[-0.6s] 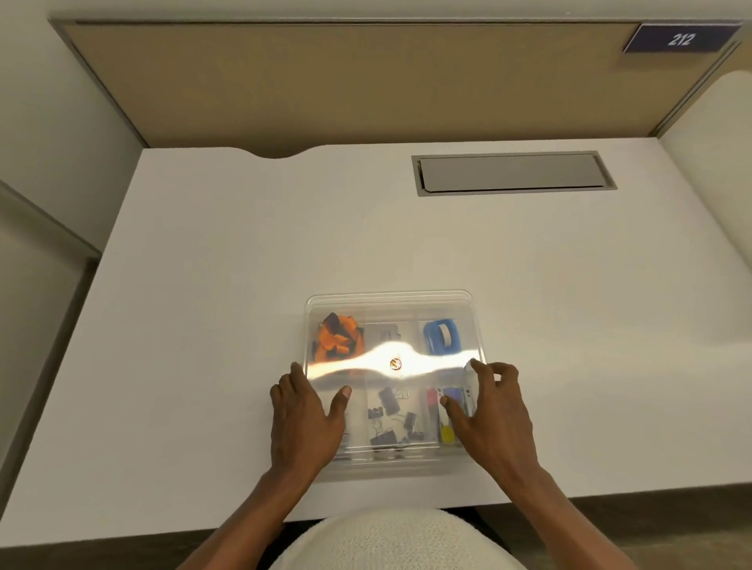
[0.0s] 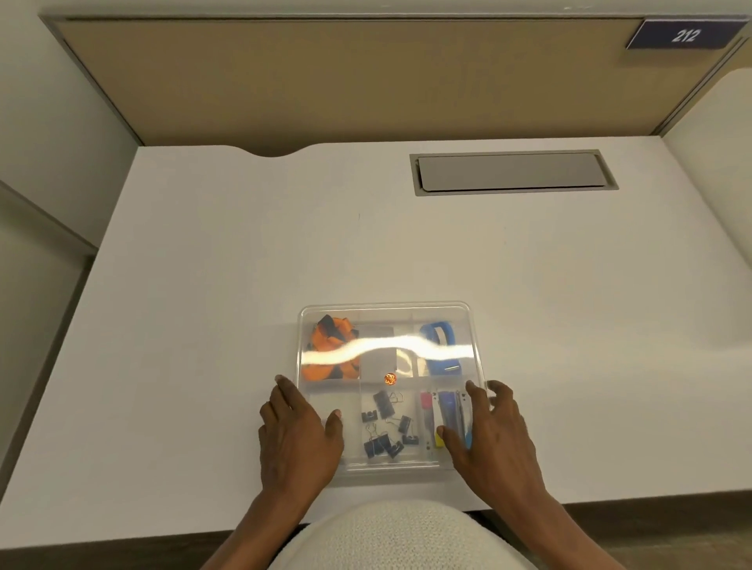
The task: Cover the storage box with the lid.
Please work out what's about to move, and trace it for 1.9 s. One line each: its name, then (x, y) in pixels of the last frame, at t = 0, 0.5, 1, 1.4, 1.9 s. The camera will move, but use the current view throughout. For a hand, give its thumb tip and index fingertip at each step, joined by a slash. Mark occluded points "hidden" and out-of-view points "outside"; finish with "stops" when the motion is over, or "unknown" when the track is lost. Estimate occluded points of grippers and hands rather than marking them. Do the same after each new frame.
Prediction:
left hand: (336, 408)/(281, 375) (370, 399)/(313, 334) (375, 402)/(317, 333) (374, 399)/(317, 331) (372, 396)/(317, 330)
right hand: (437, 427)/(467, 381) (413, 396)/(449, 336) (411, 395)/(442, 336) (414, 355)/(448, 298) (413, 355)/(447, 299)

